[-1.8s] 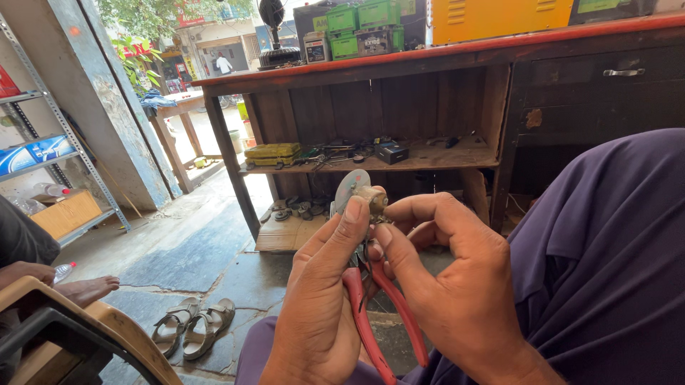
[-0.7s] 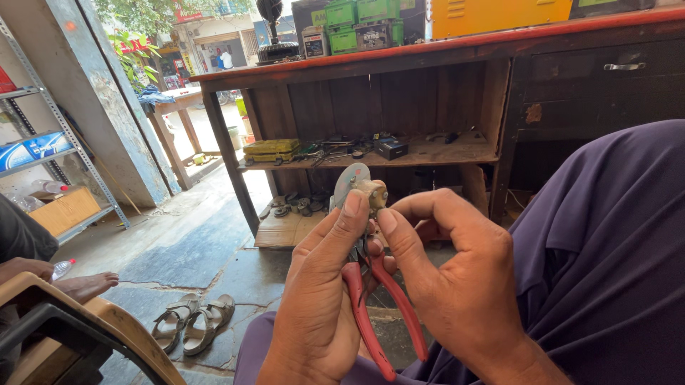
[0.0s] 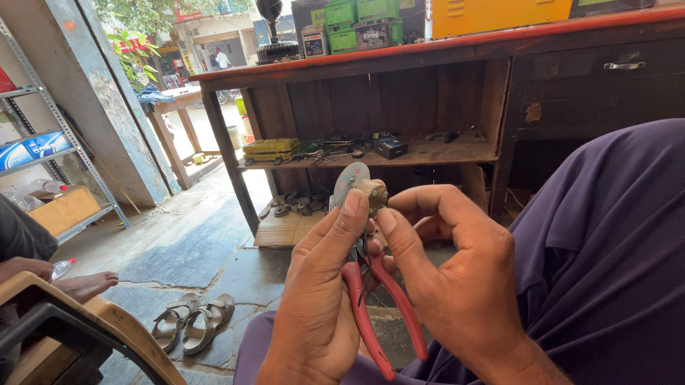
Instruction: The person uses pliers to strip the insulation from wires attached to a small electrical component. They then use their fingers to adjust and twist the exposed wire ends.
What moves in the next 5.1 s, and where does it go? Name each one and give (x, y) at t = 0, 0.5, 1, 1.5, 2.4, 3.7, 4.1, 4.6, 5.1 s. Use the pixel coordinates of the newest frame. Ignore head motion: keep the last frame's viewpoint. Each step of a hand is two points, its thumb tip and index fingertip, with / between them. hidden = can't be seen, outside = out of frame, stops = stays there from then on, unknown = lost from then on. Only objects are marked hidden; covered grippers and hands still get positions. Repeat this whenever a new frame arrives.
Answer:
left hand: (347, 201)/(376, 199) (350, 197)/(379, 197) (347, 198)/(375, 196) (346, 198)/(375, 197) (347, 198)/(376, 198) (358, 199)/(384, 198) (367, 203)/(396, 197) (358, 199)/(389, 200) (359, 196)/(389, 201)
right hand: (383, 217)/(388, 209) (380, 223)/(382, 213) (383, 222)/(387, 219) (381, 221)/(385, 213) (381, 220)/(386, 212) (385, 215)/(387, 223) (398, 206)/(389, 242) (378, 224)/(389, 221) (385, 219)/(392, 209)

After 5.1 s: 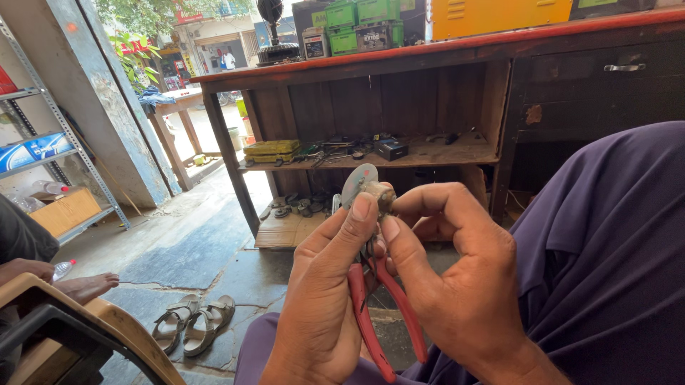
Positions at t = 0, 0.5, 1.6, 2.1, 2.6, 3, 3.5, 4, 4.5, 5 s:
right hand: (386, 222)/(393, 211) (388, 212)/(394, 220) (396, 206)/(389, 238) (392, 221)/(394, 228) (384, 223)/(388, 220) (390, 217)/(391, 230) (392, 216)/(383, 237) (377, 227)/(383, 227) (395, 218)/(396, 213) (386, 226)/(396, 228)

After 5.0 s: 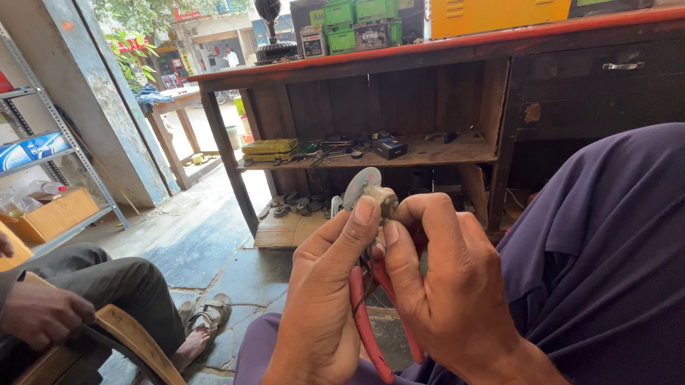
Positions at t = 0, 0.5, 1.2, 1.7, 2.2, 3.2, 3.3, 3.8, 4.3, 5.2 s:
left hand: (362, 207)/(389, 213) (355, 200)/(390, 205) (354, 200)/(386, 209) (350, 200)/(378, 218) (355, 200)/(388, 210) (362, 204)/(392, 213) (357, 203)/(389, 212) (367, 203)/(399, 210) (361, 202)/(392, 217) (366, 201)/(397, 215)
right hand: (386, 226)/(396, 228) (387, 219)/(388, 238) (388, 224)/(387, 233) (404, 213)/(394, 240) (386, 222)/(394, 228) (392, 217)/(393, 249) (390, 221)/(385, 243) (394, 216)/(396, 249) (389, 224)/(389, 232) (392, 215)/(389, 233)

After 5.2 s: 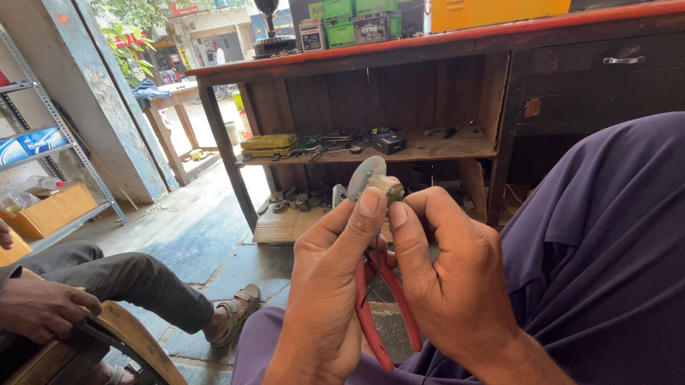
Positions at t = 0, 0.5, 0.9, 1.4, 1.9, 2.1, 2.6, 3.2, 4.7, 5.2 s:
small round battery gauge with wire: (375, 182) (371, 182) (373, 182) (371, 182) (373, 184) (373, 184) (375, 185) (369, 184) (338, 183) (280, 184)
red-handled pliers: (378, 282) (376, 281) (377, 281) (376, 281) (377, 282) (377, 282) (378, 283) (371, 281) (353, 279) (409, 284)
left hand: (367, 195)/(398, 209) (361, 199)/(393, 204) (365, 195)/(397, 200) (365, 195)/(397, 204) (366, 194)/(401, 206) (365, 194)/(398, 206) (366, 199)/(397, 209) (358, 192)/(387, 210) (327, 197)/(351, 196) (277, 189)/(299, 181)
right hand: (393, 209)/(390, 227) (394, 212)/(395, 220) (395, 213)/(386, 230) (401, 205)/(394, 238) (394, 212)/(393, 224) (392, 212)/(395, 224) (397, 213)/(397, 229) (389, 228)/(404, 241) (351, 307)/(361, 261) (398, 255)/(384, 265)

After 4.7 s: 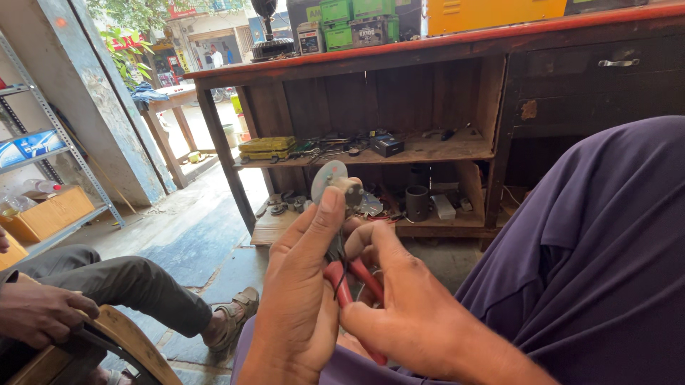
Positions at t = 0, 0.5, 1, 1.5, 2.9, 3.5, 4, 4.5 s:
small round battery gauge with wire: (336, 185) (279, 186) (296, 206) (295, 213) (306, 232) (303, 214) (271, 146) (273, 192)
red-handled pliers: (351, 280) (407, 286) (371, 288) (378, 275) (344, 303) (340, 277) (310, 190) (303, 242)
left hand: (325, 199)/(349, 198) (276, 191)/(297, 182) (311, 224)/(285, 197) (267, 213)/(285, 195) (281, 220)/(300, 219) (271, 191)/(308, 188) (240, 120)/(272, 141) (241, 169)/(289, 179)
right hand: (349, 308)/(360, 262) (396, 257)/(383, 267) (364, 272)/(344, 276) (361, 284)/(353, 262) (345, 305)/(323, 301) (345, 281)/(333, 293) (309, 175)/(299, 200) (300, 233)/(290, 250)

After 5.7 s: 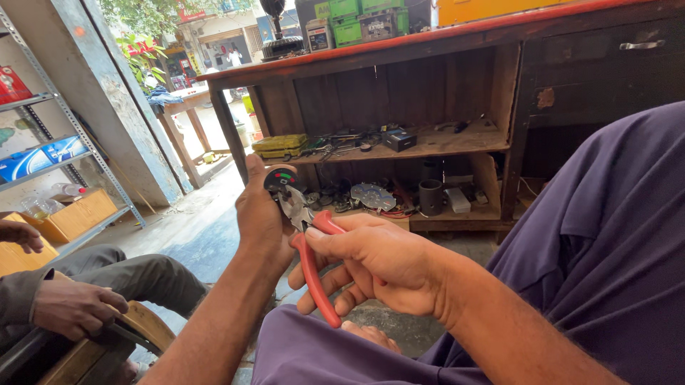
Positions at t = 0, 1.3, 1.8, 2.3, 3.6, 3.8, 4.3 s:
small round battery gauge with wire: (281, 183) (284, 155) (353, 188) (364, 183) (445, 336) (443, 335) (383, 210)
red-handled pliers: (315, 241) (349, 225) (409, 188) (421, 183) (473, 153) (464, 195) (461, 258)
left hand: (249, 156)/(289, 176) (245, 128)/(291, 145) (327, 162)/(364, 182) (339, 144)/(368, 178) (421, 224)/(455, 321) (432, 240)/(449, 284) (348, 164)/(381, 224)
right hand: (314, 230)/(297, 247) (342, 213)/(329, 240) (393, 189)/(387, 183) (402, 176)/(400, 166) (452, 126)/(449, 133) (443, 175)/(454, 184) (452, 234)/(439, 248)

